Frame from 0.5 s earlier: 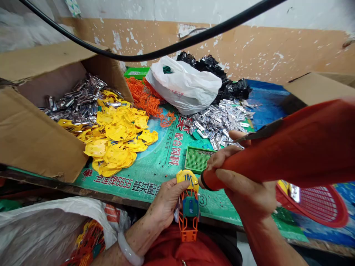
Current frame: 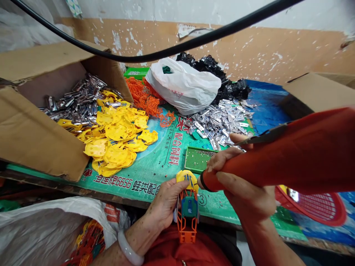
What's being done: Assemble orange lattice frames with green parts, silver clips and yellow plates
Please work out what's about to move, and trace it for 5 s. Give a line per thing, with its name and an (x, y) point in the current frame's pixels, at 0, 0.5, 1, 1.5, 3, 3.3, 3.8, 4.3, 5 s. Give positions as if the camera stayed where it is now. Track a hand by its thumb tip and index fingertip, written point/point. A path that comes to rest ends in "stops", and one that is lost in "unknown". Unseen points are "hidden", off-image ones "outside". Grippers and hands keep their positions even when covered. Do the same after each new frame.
orange electric screwdriver: (283, 155) (284, 161) (289, 164) (272, 121) (246, 126) (261, 120) (305, 149) (291, 146) (286, 145)
right hand: (219, 170)/(234, 145) (207, 176)/(216, 164) (216, 179)/(229, 149) (230, 129)/(236, 129) (217, 132)/(223, 133) (225, 127)/(232, 128) (243, 162)/(260, 138) (230, 162)/(245, 128) (225, 163)/(240, 127)

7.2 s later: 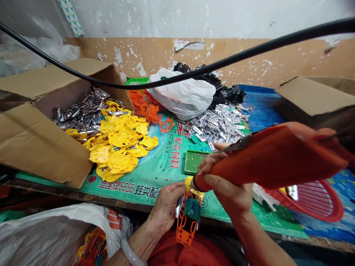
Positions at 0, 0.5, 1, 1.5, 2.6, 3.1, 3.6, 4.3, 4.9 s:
orange electric screwdriver: (263, 159) (262, 119) hidden hidden hidden hidden hidden hidden hidden
assembled orange frame with yellow plate: (190, 209) (193, 206) (193, 207) outside outside outside outside outside outside
left hand: (192, 185)/(192, 187) (190, 186)/(188, 187) (186, 202)/(186, 192) outside/(55, 262) outside unknown
right hand: (204, 173)/(216, 149) (224, 137)/(228, 135) (189, 185)/(182, 175) (86, 250)/(96, 227) unknown

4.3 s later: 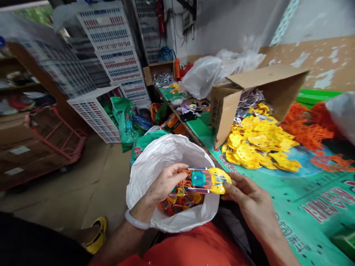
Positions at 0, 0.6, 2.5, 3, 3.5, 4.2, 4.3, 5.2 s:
assembled orange frame with yellow plate: (201, 180) (186, 185) hidden hidden hidden hidden hidden hidden
orange lattice frame: hidden hidden hidden (332, 204) (341, 219) (347, 213) (343, 211) (353, 227)
left hand: (189, 173)/(191, 168) (181, 161)/(181, 155) unknown
right hand: (224, 181)/(223, 175) (194, 173)/(192, 169) unknown

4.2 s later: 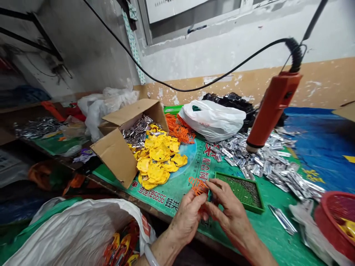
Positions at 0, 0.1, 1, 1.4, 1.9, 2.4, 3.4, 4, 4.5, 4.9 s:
orange lattice frame: (199, 189) (197, 189) (205, 193) (204, 194) (206, 199) (207, 201) (214, 205) (213, 204) (202, 191) (207, 193)
small teal-green plastic part: (209, 194) (206, 196) (215, 201) (212, 201) (214, 207) (215, 210) (217, 208) (218, 209) (204, 190) (209, 192)
left hand: (208, 194)/(210, 190) (208, 193)/(210, 189) (210, 194)/(213, 191) (209, 195)/(211, 190) (208, 198)/(211, 195) (212, 200)/(216, 197) (216, 201)/(218, 199) (221, 208)/(222, 200) (207, 188)/(202, 184) (210, 190)/(209, 188)
right hand: (208, 200)/(203, 184) (207, 200)/(202, 184) (211, 205)/(208, 190) (209, 206)/(208, 189) (209, 212)/(208, 196) (213, 214)/(211, 200) (215, 216)/(219, 201) (218, 221)/(218, 206) (263, 185)/(257, 179) (251, 185)/(248, 184)

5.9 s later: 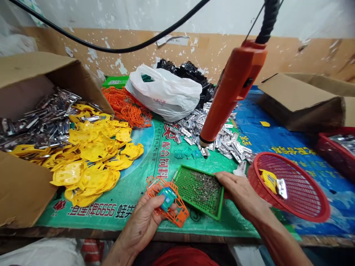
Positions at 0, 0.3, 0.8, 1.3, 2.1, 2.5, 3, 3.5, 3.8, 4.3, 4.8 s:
orange lattice frame: (168, 200) (164, 199) (169, 190) (179, 222) (165, 212) (155, 200) (157, 215) (157, 244) (161, 241) (158, 234) (151, 219)
small teal-green plastic part: (167, 198) (162, 198) (168, 188) (179, 219) (162, 207) (152, 195) (156, 212) (153, 242) (157, 243) (153, 234) (147, 219)
green screw tray: (199, 191) (198, 187) (199, 190) (200, 179) (190, 183) (184, 183) (184, 185) (199, 205) (198, 203) (193, 201) (184, 191)
left hand: (165, 193)/(164, 186) (162, 195)/(159, 187) (167, 186)/(163, 178) (178, 216)/(178, 205) (160, 204)/(158, 194) (149, 193)/(148, 186) (154, 208)/(152, 198) (152, 224)/(153, 210) (160, 221)/(161, 205) (155, 214)/(155, 201) (149, 215)/(150, 192)
right hand: (216, 173)/(217, 186) (215, 175)/(209, 185) (217, 182)/(208, 184) (219, 180)/(209, 175) (198, 196)/(199, 189) (202, 185)/(199, 185) (199, 167)/(200, 175) (208, 176)/(201, 179) (209, 176)/(201, 172) (210, 175)/(203, 169) (209, 174)/(202, 167)

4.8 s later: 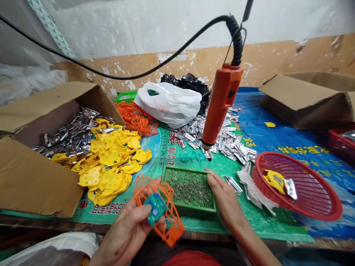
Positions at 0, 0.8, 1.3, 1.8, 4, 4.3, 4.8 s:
orange lattice frame: (159, 209) (164, 208) (171, 227) (165, 210) (161, 240) (162, 240) (164, 234)
small teal-green plastic part: (155, 208) (162, 207) (169, 229) (162, 209) (163, 251) (162, 248) (163, 240)
green screw tray: (189, 190) (192, 187) (200, 203) (188, 189) (202, 217) (198, 213) (185, 191)
left hand: (157, 205)/(158, 187) (162, 214)/(162, 193) (165, 211)/(165, 198) (163, 217)/(164, 200) (165, 240)/(169, 202) (163, 231)/(167, 201) unknown
right hand: (211, 173)/(206, 168) (218, 179)/(211, 173) (215, 178)/(209, 173) (215, 181)/(208, 173) (216, 184)/(210, 178) (213, 184)/(208, 178) (212, 182)/(204, 176)

